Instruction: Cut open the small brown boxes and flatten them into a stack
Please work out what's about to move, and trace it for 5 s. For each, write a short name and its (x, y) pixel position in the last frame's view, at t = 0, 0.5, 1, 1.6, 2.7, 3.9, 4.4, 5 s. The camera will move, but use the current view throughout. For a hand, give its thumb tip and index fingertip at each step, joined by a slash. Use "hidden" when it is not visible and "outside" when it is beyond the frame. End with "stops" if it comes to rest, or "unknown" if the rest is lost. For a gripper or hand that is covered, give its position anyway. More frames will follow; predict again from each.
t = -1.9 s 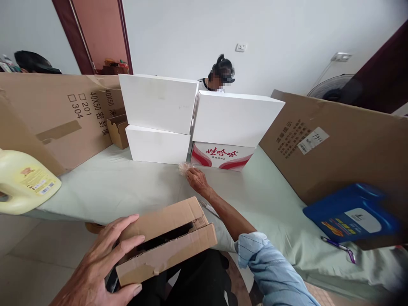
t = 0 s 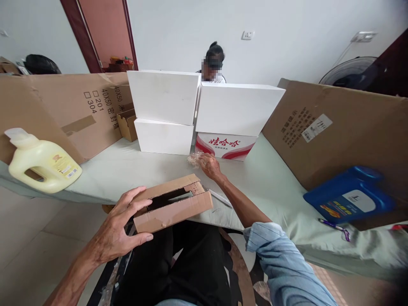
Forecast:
small brown cardboard box: (172, 204) (169, 204) (168, 210) (169, 212) (178, 207) (267, 147) (264, 148) (263, 152)
left hand: (147, 225)/(151, 203) (150, 222)/(152, 193) (141, 194)/(151, 183) (156, 206)/(154, 187) (153, 185)/(132, 178) unknown
right hand: (199, 159)/(197, 161) (190, 205)/(184, 183) (197, 216)/(192, 205) (189, 229)/(192, 225) (206, 225)/(205, 208) (266, 159)/(262, 159) (261, 162)/(260, 160) (259, 172)/(264, 168)

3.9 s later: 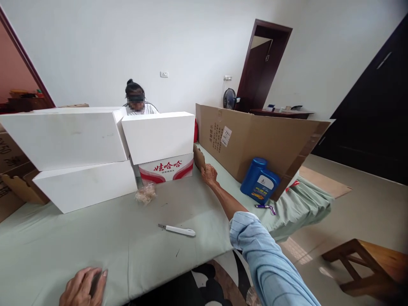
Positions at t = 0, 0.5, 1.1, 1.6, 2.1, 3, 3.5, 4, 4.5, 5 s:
small brown cardboard box: (27, 184) (27, 184) (27, 184) (27, 184) (27, 184) (27, 184) (27, 184) (18, 191) outside (87, 280)
right hand: (203, 168)/(201, 169) (202, 172)/(201, 170) (203, 181)/(206, 176) (188, 204)/(187, 206) (174, 228)/(177, 226) (156, 218)/(158, 217) (159, 220)/(159, 216) (160, 219)/(160, 217) (162, 216)/(164, 214) (145, 250)/(146, 215)

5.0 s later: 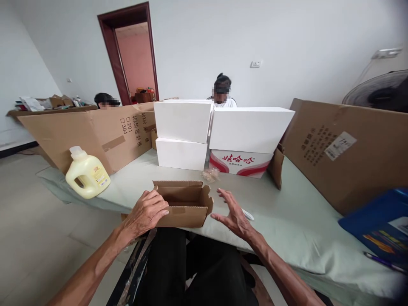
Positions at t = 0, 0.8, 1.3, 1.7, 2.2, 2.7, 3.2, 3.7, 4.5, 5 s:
small brown cardboard box: (182, 204) (176, 207) (178, 205) (175, 204) (177, 203) (186, 195) (190, 209) (182, 198) (178, 199) (177, 198)
white utility knife: (247, 214) (247, 214) (247, 214) (247, 214) (247, 214) (247, 214) (247, 214) (247, 214) (247, 214) (228, 202)
left hand: (166, 207)/(165, 210) (152, 210)/(152, 202) (154, 212)/(158, 209) (150, 206)/(154, 198) (150, 207)/(153, 186) (156, 215)/(166, 195) (160, 237)/(172, 205) (159, 219)/(161, 184) (166, 208)/(171, 188) (168, 206)/(171, 186)
right hand: (213, 212)/(217, 190) (200, 221)/(205, 198) (192, 222)/(193, 195) (190, 221)/(194, 191) (193, 212)/(199, 185) unknown

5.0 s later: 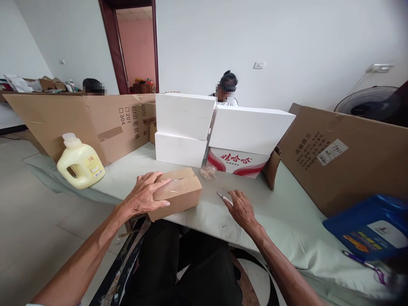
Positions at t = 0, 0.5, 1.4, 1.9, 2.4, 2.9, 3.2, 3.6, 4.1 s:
small brown cardboard box: (175, 193) (174, 199) (180, 211) (176, 205) (177, 209) stops
white utility knife: (225, 199) (231, 192) (190, 203) (194, 204) (191, 208) (191, 206) (190, 207) (187, 208) (184, 208)
left hand: (166, 200)/(170, 181) (162, 206)/(163, 189) (165, 235)/(166, 212) (158, 223)/(163, 206) (157, 228)/(161, 212) (156, 227)/(162, 212) (157, 227)/(163, 212) (157, 227)/(164, 212) (157, 227)/(159, 214)
right hand: (223, 198)/(224, 196) (236, 199)/(235, 203) (198, 203)/(201, 210) (204, 204)/(207, 212) (200, 207)/(206, 216) (200, 205)/(206, 212) (198, 206)/(204, 211) (195, 207)/(203, 213) (192, 206)/(199, 211)

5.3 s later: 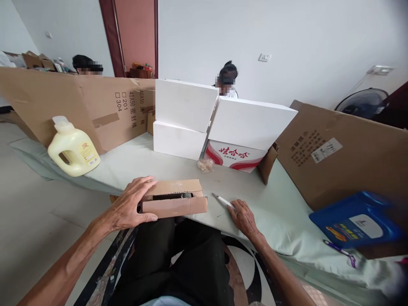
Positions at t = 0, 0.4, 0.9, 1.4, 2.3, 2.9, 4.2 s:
left hand: (153, 210)/(157, 182) (154, 196)/(162, 187) (162, 187)/(168, 187) (173, 185)/(178, 186) (181, 189)/(181, 198) (178, 186)/(179, 193) (173, 191)/(173, 199)
right hand: (228, 202)/(229, 206) (199, 204)/(200, 185) (192, 205)/(195, 189) (197, 192)/(197, 199) (194, 189)/(192, 196) (194, 190)/(192, 196) (193, 186)/(191, 190)

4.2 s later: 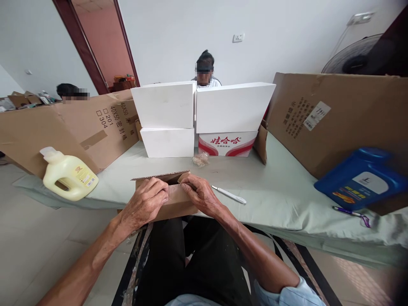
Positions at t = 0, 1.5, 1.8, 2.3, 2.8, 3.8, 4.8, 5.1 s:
small brown cardboard box: (171, 196) (169, 221) (171, 223) (170, 227) (169, 226) stops
left hand: (164, 194)/(166, 202) (153, 195)/(163, 197) (163, 208)/(170, 210) (166, 224)/(170, 224) (163, 219)/(163, 225) (170, 227)/(169, 235) (165, 229)/(166, 240) (163, 226)/(162, 237)
right hand: (184, 184)/(182, 189) (187, 218)/(184, 208) (188, 223)/(185, 215) (188, 231)/(185, 223) (188, 231)/(184, 223) (186, 230)/(184, 223) stops

